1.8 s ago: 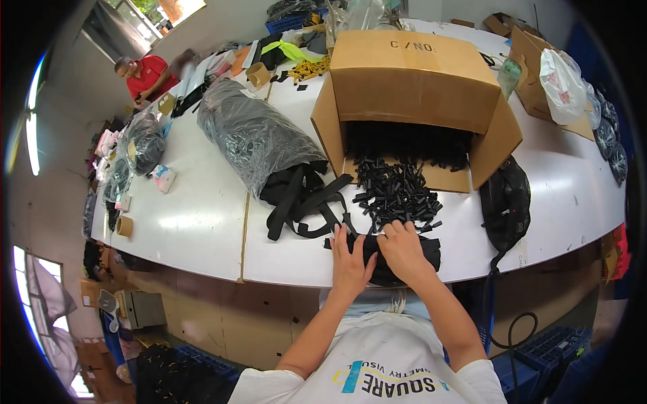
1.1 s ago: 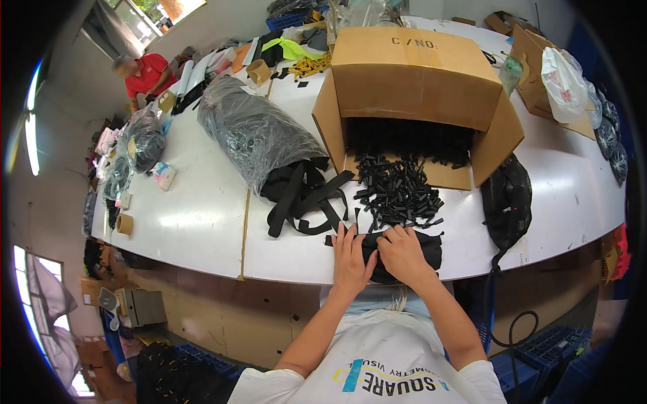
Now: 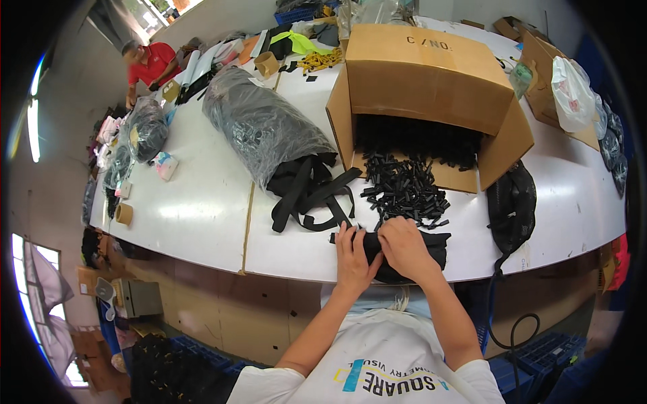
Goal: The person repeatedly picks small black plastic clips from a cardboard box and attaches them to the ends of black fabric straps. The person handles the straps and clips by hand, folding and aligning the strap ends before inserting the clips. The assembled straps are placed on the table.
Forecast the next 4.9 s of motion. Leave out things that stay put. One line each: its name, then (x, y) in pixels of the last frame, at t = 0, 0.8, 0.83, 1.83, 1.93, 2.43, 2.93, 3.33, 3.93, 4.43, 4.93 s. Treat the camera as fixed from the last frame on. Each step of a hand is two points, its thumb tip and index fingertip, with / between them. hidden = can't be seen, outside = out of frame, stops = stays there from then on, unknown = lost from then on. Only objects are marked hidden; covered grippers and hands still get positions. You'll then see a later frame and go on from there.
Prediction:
bundle of black fabric straps: (387, 255) (391, 255) (391, 255) (390, 253) (390, 254) (391, 252) (399, 247) (410, 236) (377, 265) (378, 274) (380, 272)
left hand: (380, 252)/(364, 230) (377, 251)/(364, 233) (377, 251)/(364, 233) (379, 252)/(366, 230) (379, 252)/(366, 231) (378, 252)/(365, 230) (370, 254)/(350, 236) (373, 268)/(364, 230) (390, 264)/(397, 259) (370, 261)/(376, 259) (367, 257)/(377, 251)
right hand: (383, 238)/(384, 236) (402, 244)/(402, 242) (403, 244)/(404, 241) (384, 277)/(389, 235) (383, 281)/(390, 234) (392, 263)/(392, 246) (399, 255)/(398, 245) (410, 250)/(417, 236) (384, 280)/(388, 261) (376, 295)/(381, 275) (379, 299)/(382, 278)

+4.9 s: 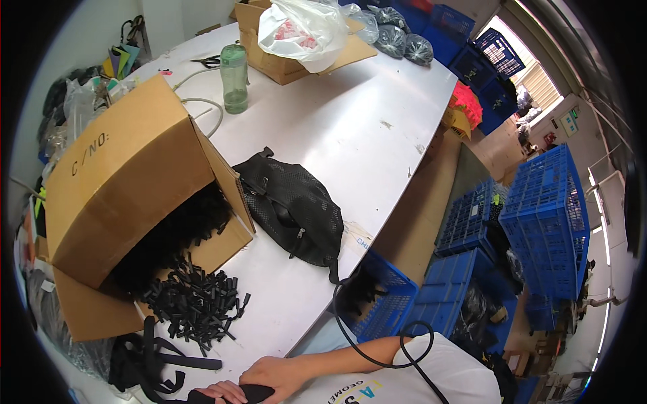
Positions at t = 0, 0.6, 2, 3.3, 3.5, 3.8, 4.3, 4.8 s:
bundle of black fabric straps: (241, 394) outside outside (246, 401) outside outside outside outside
left hand: (217, 402)/(218, 390) (282, 402)/(271, 389) outside outside outside outside outside (291, 402)/(282, 403)
right hand: outside/(252, 387) outside/(247, 393) outside outside outside outside outside outside

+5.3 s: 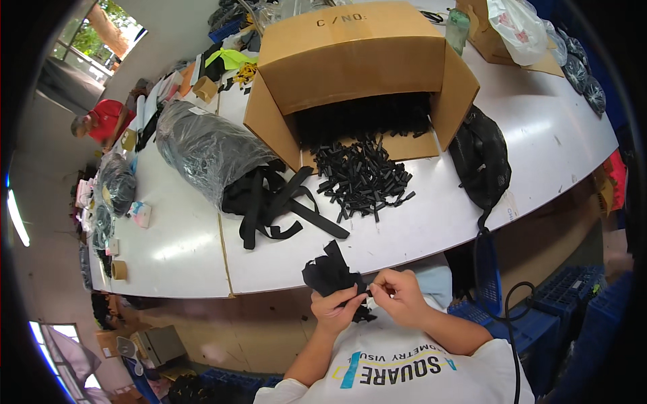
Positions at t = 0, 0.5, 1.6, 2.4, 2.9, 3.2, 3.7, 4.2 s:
bundle of black fabric straps: (337, 282) (324, 280) (292, 267) (295, 275) (294, 284) (301, 283) (298, 276) (295, 263)
left hand: (362, 292)/(360, 289) (343, 289)/(339, 285) (291, 252)/(289, 253) (305, 272)/(303, 268) (307, 287)/(309, 280) (312, 285)/(314, 277) (309, 274)/(308, 267) (306, 253)/(302, 252)
right hand: (371, 289)/(376, 294) (394, 278)/(398, 284) (428, 314)/(431, 309) (425, 318)/(428, 314) (417, 303)/(420, 300) (423, 293)/(426, 290) (425, 285)/(427, 281) (434, 269)/(435, 261)

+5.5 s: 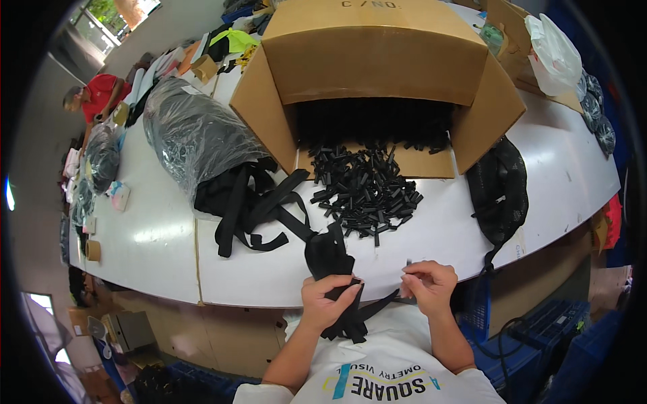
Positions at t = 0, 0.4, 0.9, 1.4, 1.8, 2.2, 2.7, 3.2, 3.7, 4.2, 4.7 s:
bundle of black fabric straps: (336, 281) (344, 283) (342, 283) (344, 286) (344, 289) (351, 286) (354, 287) (349, 284) (322, 284) (316, 280) (317, 284)
small black plastic clip: (408, 269) (411, 286) (403, 294) (388, 303) (387, 306) (389, 305) (404, 297) (389, 298) (358, 299) (353, 294) (353, 283)
left hand: (357, 286)/(354, 282) (365, 292)/(361, 287) (362, 293)/(357, 288) (364, 300)/(364, 293) (362, 299)/(366, 292) (364, 299)/(371, 292) (370, 297)/(377, 289) (363, 297)/(370, 290) (339, 297)/(344, 289) (338, 295)/(338, 289) (336, 291)/(337, 283)
right hand: (407, 271)/(406, 271) (415, 278)/(409, 282) (393, 297)/(396, 294) (383, 306)/(380, 301) (381, 310)/(380, 304) (383, 309)/(383, 302) (397, 302)/(398, 293) (382, 305)/(381, 295) (353, 303)/(351, 294) (349, 301)/(347, 291) (359, 285)/(356, 268)

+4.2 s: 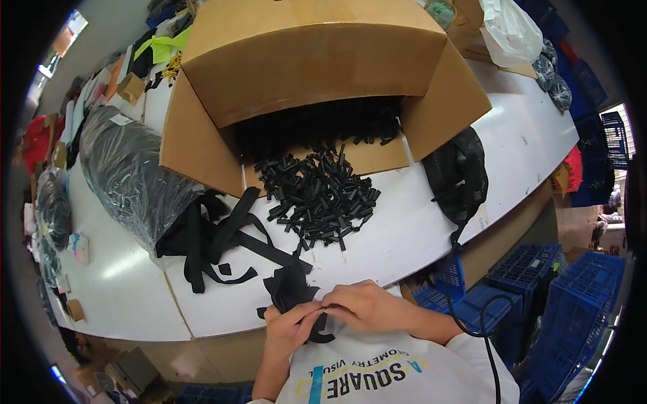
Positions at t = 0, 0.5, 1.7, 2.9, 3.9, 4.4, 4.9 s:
bundle of black fabric straps: (294, 299) (296, 302) (291, 303) (305, 309) (305, 303) (308, 308) (309, 308)
small black plastic clip: (334, 306) (332, 300) (342, 303) (357, 304) (356, 301) stops
left hand: (319, 307)/(317, 302) (316, 304)/(315, 297) (323, 311)/(321, 302) (329, 315)/(332, 308) (339, 317)/(338, 306) stops
right hand: (331, 313)/(327, 305) (338, 303)/(331, 285) (335, 311)/(335, 306) (354, 311)/(348, 309) (348, 316)/(348, 311) (356, 312)/(350, 311) (352, 314)/(349, 311)

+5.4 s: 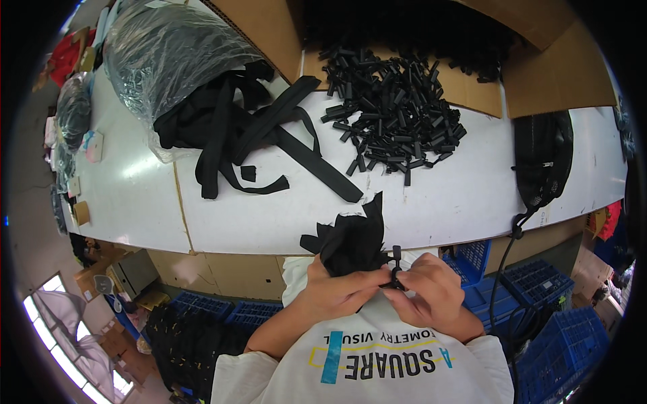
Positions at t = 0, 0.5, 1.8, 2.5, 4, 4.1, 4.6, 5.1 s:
bundle of black fabric straps: (353, 249) (359, 251) (365, 245) (367, 245) (336, 260) stops
small black plastic clip: (396, 263) (397, 268) (396, 269) (400, 263) (391, 274) (392, 275) (396, 278) (398, 276)
left hand: (378, 281)/(387, 274) (379, 283)/(389, 275) (384, 272)/(391, 263) (390, 276)/(387, 268) (383, 283)/(376, 274) (381, 285)/(374, 274) (373, 279)/(371, 272) (380, 287)/(380, 282)
right hand: (382, 288)/(397, 276) (385, 289)/(393, 282) (388, 276)/(399, 269) (391, 269)/(400, 264) (379, 286)/(383, 276) (383, 286)/(384, 278) (386, 287)/(386, 281) (389, 287)/(390, 285)

